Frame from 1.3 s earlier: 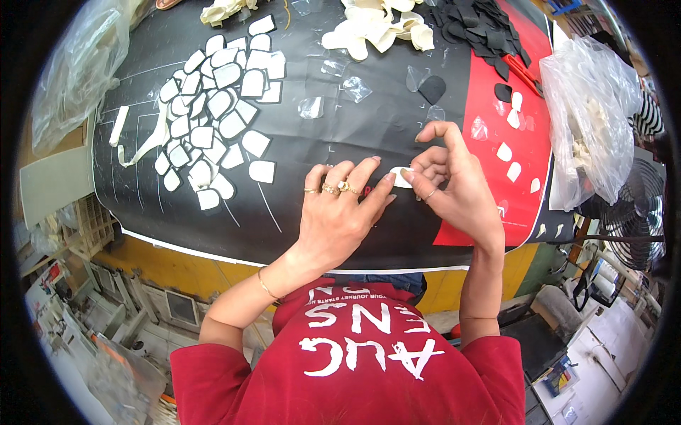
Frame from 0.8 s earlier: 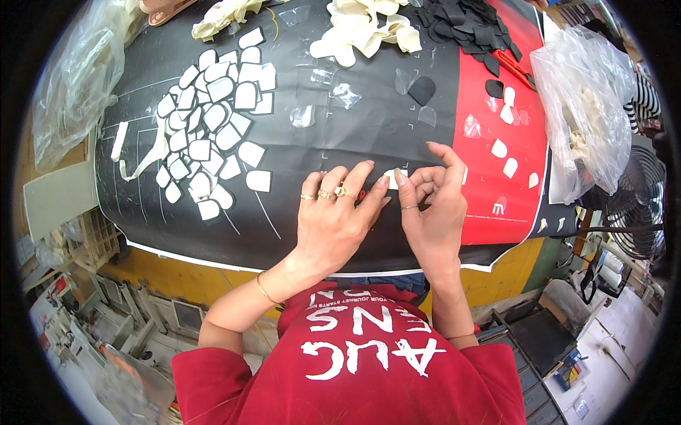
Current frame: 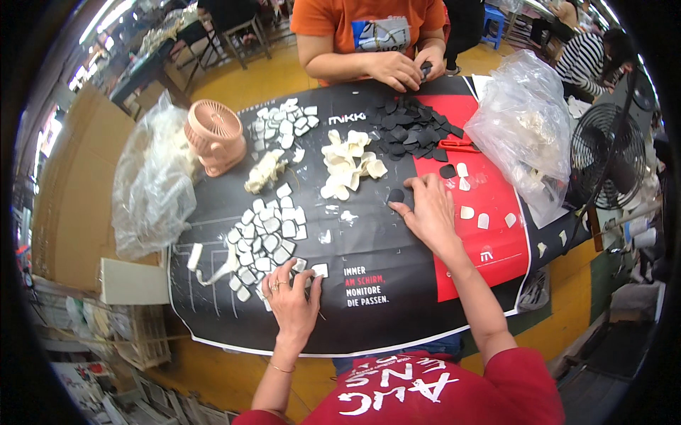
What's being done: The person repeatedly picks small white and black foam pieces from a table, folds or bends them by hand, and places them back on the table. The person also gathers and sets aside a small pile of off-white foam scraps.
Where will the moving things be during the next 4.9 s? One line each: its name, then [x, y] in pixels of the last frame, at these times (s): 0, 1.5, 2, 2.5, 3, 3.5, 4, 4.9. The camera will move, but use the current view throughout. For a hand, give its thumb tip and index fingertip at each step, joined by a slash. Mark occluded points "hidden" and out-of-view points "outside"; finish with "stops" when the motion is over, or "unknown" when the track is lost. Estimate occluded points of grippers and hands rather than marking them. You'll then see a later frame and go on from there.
small white foam piece: [467, 212] [453, 214] [419, 272] [414, 276] stops
small black foam piece: [398, 197] [386, 259] stops
left hand: [320, 280]/[311, 272] [397, 278]/[394, 268] [409, 281]/[412, 266] [397, 291]/[413, 276] [396, 291]/[414, 275] [407, 288]/[410, 271] [404, 285]/[407, 272] [402, 280]/[403, 270]
right hand: [398, 202]/[411, 186] [456, 218]/[465, 217] [431, 270]/[432, 261] [426, 288]/[416, 282] [426, 286]/[416, 282] [421, 286]/[421, 279] [420, 283]/[419, 276] [423, 281]/[425, 276]

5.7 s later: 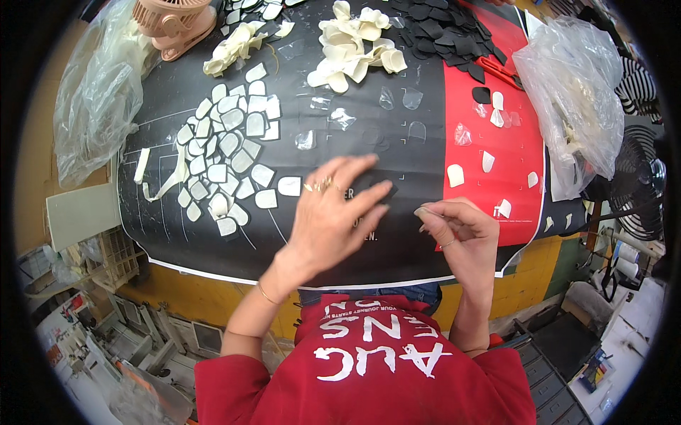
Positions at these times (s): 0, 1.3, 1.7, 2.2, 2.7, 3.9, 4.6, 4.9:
small white foam piece: hidden [390, 186] [391, 184] [393, 183] [393, 184] [303, 179] stops
small black foam piece: hidden [389, 187] [391, 187] [392, 185] [393, 185] [303, 181] stops
small black foam piece: [481, 95] [481, 95] [481, 95] [481, 95] [481, 95] [408, 208] [391, 177] [393, 174]
right hand: [423, 220]/[423, 206] [401, 188]/[409, 152] [399, 186]/[410, 149] [395, 184]/[417, 145] [410, 171]/[427, 152] [416, 211]/[429, 185] [436, 58]/[430, 23] [448, 53]/[440, 27]

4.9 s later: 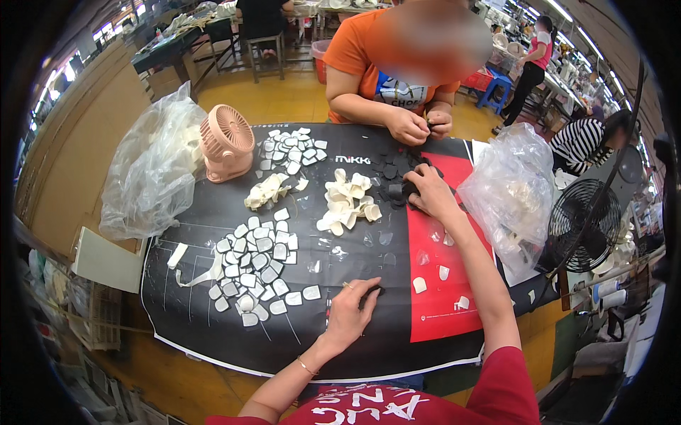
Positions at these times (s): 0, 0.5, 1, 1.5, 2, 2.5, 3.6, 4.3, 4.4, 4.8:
small black foam piece: [375, 290] [388, 281] [386, 282] [410, 230] stops
bunch of black foam pieces: hidden hidden [424, 171] [436, 169] [454, 168] [362, 292] [380, 284] [374, 278] [368, 280] [357, 290]
left hand: [378, 292]/[378, 280] [394, 281]/[393, 270] [394, 284]/[394, 272] [416, 238]/[414, 220] [374, 286]/[372, 271] [322, 284]/[322, 268] [366, 291]/[363, 271] [350, 265]/[349, 261] [343, 267]/[342, 266] [340, 281]/[338, 277]
right hand: [413, 197]/[407, 178] [441, 179]/[432, 167] [414, 194]/[413, 165] [442, 175]/[438, 158] [460, 178]/[459, 160] [380, 297]/[374, 279] [397, 307]/[406, 289] [345, 322]/[346, 300] [345, 317]/[345, 293] [347, 304]/[360, 281]

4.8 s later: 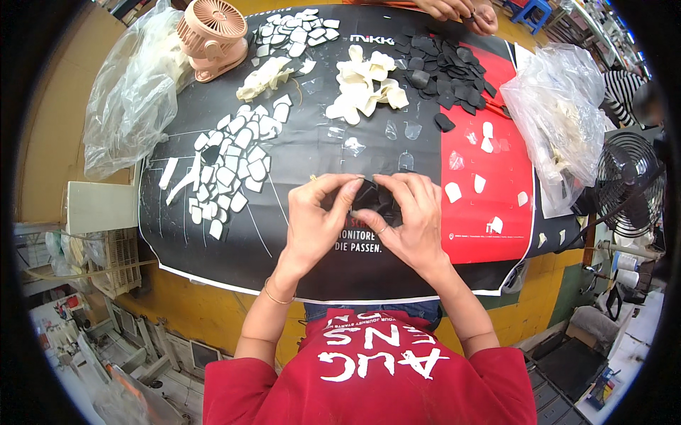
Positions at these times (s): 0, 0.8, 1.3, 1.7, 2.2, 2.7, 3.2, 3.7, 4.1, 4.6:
bunch of black foam pieces: [375, 200] [426, 186] [435, 183] stops
small black foam piece: hidden [358, 199] [324, 171] [324, 162] stops
small black foam piece: hidden [416, 142] [416, 142] [416, 142] [426, 163] [370, 170] [358, 165] stops
small black foam piece: hidden hidden hidden hidden hidden [405, 193] [381, 184] stops
small black foam piece: hidden hidden hidden hidden hidden hidden hidden [412, 197] [419, 190] [329, 193]
left hand: [354, 183]/[352, 178] [349, 206]/[348, 192] [329, 179]/[320, 165] [355, 190]/[353, 178] [373, 194]/[372, 174] [370, 176]/[373, 162] [347, 159]/[347, 148] [377, 195]/[382, 179] [409, 198]/[413, 183] [327, 194]/[329, 191]
right hand: [361, 212]/[379, 184] [384, 217]/[391, 199] [379, 231]/[378, 212] [434, 153]/[442, 134] [420, 172]/[432, 151] [400, 200]/[406, 182] [400, 213]/[401, 184] [413, 208]/[422, 192] [421, 200]/[424, 194] [417, 209]/[422, 200]

